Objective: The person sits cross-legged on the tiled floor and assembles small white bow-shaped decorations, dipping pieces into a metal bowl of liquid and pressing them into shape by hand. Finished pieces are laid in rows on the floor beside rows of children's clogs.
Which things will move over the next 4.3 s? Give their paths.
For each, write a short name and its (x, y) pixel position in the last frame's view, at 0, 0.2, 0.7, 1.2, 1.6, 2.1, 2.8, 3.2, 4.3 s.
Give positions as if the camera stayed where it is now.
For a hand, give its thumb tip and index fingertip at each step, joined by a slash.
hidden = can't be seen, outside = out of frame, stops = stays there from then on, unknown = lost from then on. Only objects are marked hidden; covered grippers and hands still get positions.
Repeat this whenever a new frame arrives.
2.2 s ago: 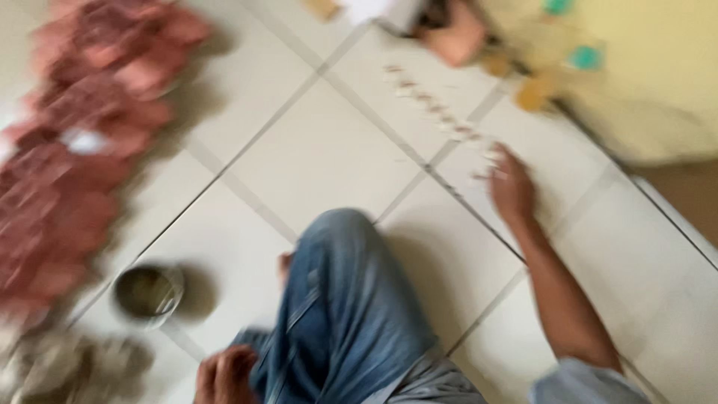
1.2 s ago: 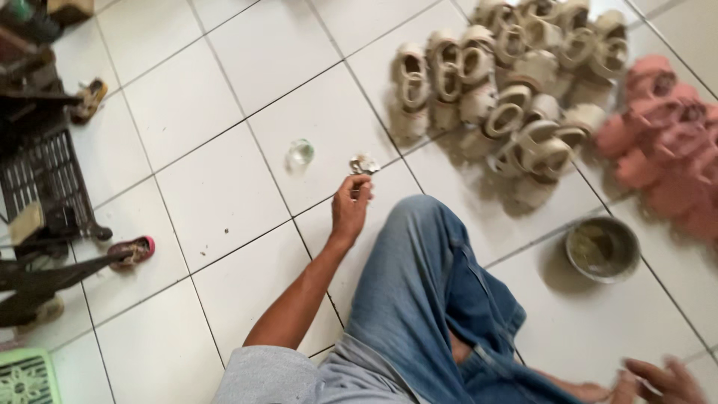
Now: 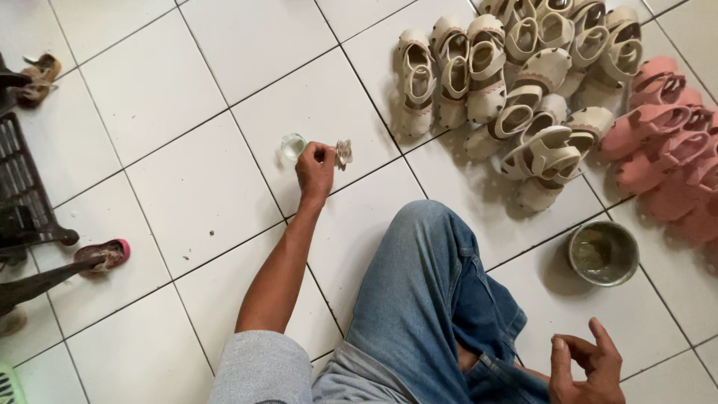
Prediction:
bunch of white bows: (343, 154) (342, 159) (415, 220) (443, 224) (456, 221) (461, 239) (483, 251) (479, 254) (467, 246)
left hand: (333, 146)/(332, 150) (331, 151)/(331, 156) (391, 213)/(394, 213) (361, 164)/(359, 157) (441, 253)/(428, 225) (430, 231)/(431, 228) (349, 186)/(342, 189) (349, 195)/(343, 193) (344, 195)/(339, 189)
right hand: (559, 339)/(596, 322) (527, 320)/(559, 297) (415, 225)/(449, 189) (457, 230)/(480, 201) (462, 231)/(495, 206) (465, 247)/(499, 218) (496, 262)/(522, 235) (489, 263)/(513, 235) (482, 259)/(504, 226)

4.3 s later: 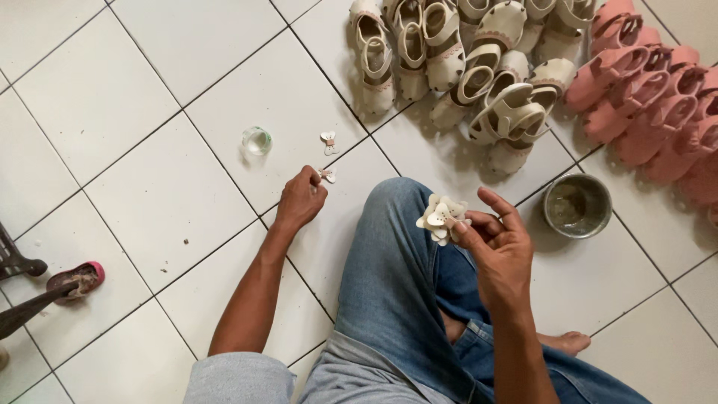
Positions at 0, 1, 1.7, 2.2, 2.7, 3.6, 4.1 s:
bunch of white bows: (442, 218) (429, 223) (503, 216) (500, 232) (493, 230) hidden hidden
small white bow: hidden hidden (392, 177) (365, 157) (372, 156) stops
small white bow: hidden hidden hidden hidden hidden (383, 191) (349, 167)
small white bow: hidden hidden hidden hidden hidden (450, 189) (411, 136)
left hand: (320, 184)/(315, 178) (414, 219)/(424, 221) (376, 172)/(383, 177) (358, 138)/(360, 137) (361, 141)/(360, 136) (377, 201)/(385, 193) (343, 188)/(350, 184)
right hand: (462, 228)/(479, 192) (427, 237)/(458, 210) (525, 220)/(568, 201) (525, 241)/(557, 222) (517, 237)/(548, 217) (467, 195)/(493, 169) (417, 160)/(408, 132)

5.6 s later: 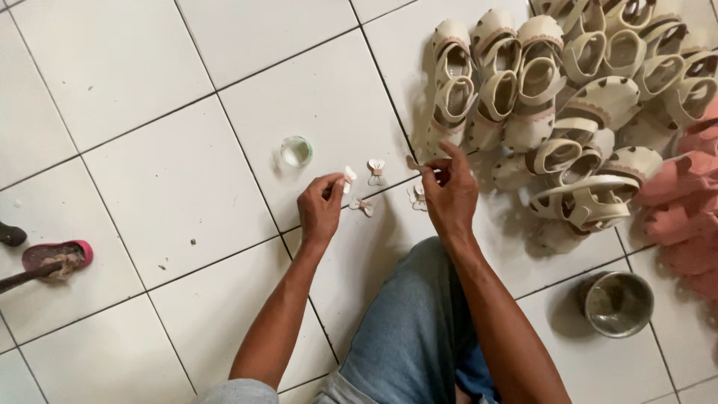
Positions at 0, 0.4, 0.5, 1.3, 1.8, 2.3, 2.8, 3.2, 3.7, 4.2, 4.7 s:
small white bow: (418, 196) (418, 196) (418, 196) (420, 208) (496, 264) (527, 339) (493, 317) (489, 310) (495, 310) (531, 357) (541, 363)
small white bow: (415, 164) (410, 149) stops
left hand: (342, 181)/(339, 173) (340, 199)/(335, 185) (355, 206)/(356, 195) (413, 205)/(414, 206) (399, 197)/(394, 191) (447, 267)/(455, 253) (476, 300)/(481, 304) (469, 292)/(477, 296) (477, 294)/(485, 298) (510, 336)/(522, 337) (523, 341)/(535, 348)
right hand: (427, 169)/(442, 144) (425, 177)/(426, 146) (430, 181)/(433, 149) (427, 211)/(432, 169) (512, 268)/(550, 242) (537, 340)/(574, 322) (530, 287)/(560, 276) (538, 289)/(559, 281) (539, 307)/(551, 307) (521, 377)/(537, 362) (526, 385)/(544, 371)

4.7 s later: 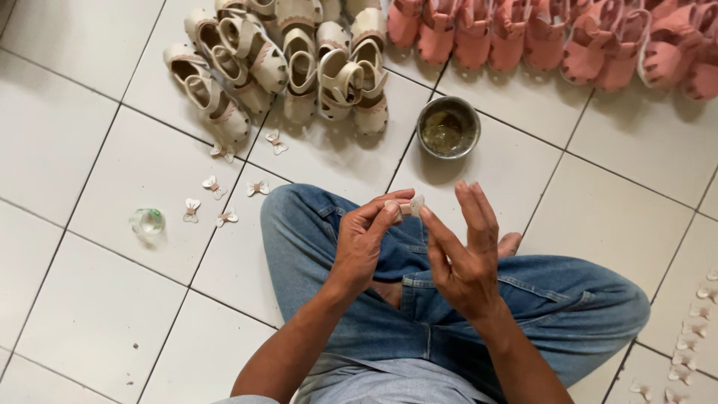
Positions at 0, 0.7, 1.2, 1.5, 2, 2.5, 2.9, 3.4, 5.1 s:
small white bow: (407, 208) (433, 218) (427, 207) (418, 205) (409, 220) (474, 250) (634, 374) (645, 380) (645, 380)
left hand: (394, 205)/(413, 202) (406, 212)/(419, 212) (402, 209)/(415, 204) (396, 205)/(409, 204) (368, 216)/(384, 217) (405, 223)/(420, 222) (366, 189)/(377, 182) (356, 170)/(352, 180) (290, 140)/(282, 130)
right hand: (431, 233)/(420, 212) (450, 216)/(466, 182) (432, 234)/(417, 214) (431, 237)/(416, 216) (428, 227)/(447, 192) (486, 259)/(502, 233) (615, 362)/(634, 362) (621, 370)/(643, 375) (576, 213)/(588, 208)

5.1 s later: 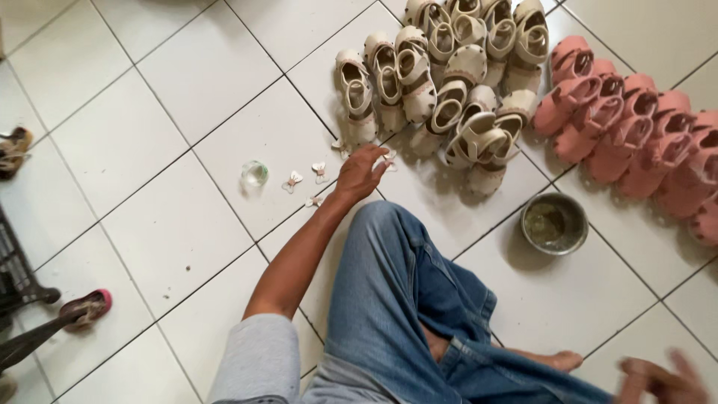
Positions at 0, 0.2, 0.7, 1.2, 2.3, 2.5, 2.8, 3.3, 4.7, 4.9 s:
small white bow: (389, 160) (389, 160) (395, 165) (462, 277) (477, 276) (480, 280) (488, 293) (487, 287) (488, 301) (482, 306)
left hand: (391, 162)/(388, 150) (399, 167)/(392, 151) (405, 177)/(398, 165) (446, 266)/(455, 271) (456, 270)/(468, 274) (461, 274)/(474, 277) (469, 283)/(484, 290) (462, 276)/(477, 282) (465, 285)/(475, 290) (465, 283)/(474, 290)
right hand: (629, 364)/(645, 367) (582, 347)/(608, 339) (504, 292)/(527, 267) (466, 280)/(487, 254) (483, 285)/(502, 262) (492, 302)/(505, 282) (486, 315)/(488, 293) (487, 320)/(488, 299) (473, 322)/(470, 295) (471, 327)/(467, 305)

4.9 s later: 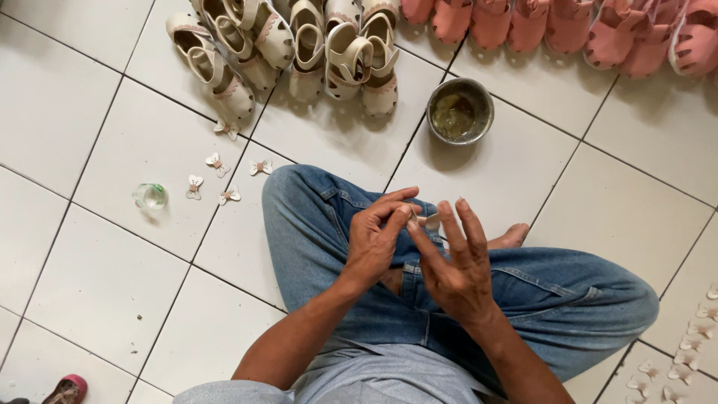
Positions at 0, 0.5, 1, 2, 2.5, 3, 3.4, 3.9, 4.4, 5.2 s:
small white bow: (424, 222) (424, 199) (409, 201) (385, 198) (614, 290) (602, 336) (602, 336) hidden hidden hidden
left hand: (406, 207)/(418, 208) (405, 203)/(417, 198) (393, 197)/(406, 195) (366, 198)/(380, 189) (364, 171)/(370, 176) (347, 163)/(351, 166) (340, 166)/(342, 172) (417, 210)/(416, 221) (273, 188)/(269, 183) (254, 135)/(249, 122)
right hand: (427, 245)/(411, 227) (426, 228)/(415, 202) (416, 240)/(403, 214) (425, 207)/(440, 178) (614, 300)/(643, 298) (620, 347)/(641, 347) (624, 353)/(645, 348) unknown

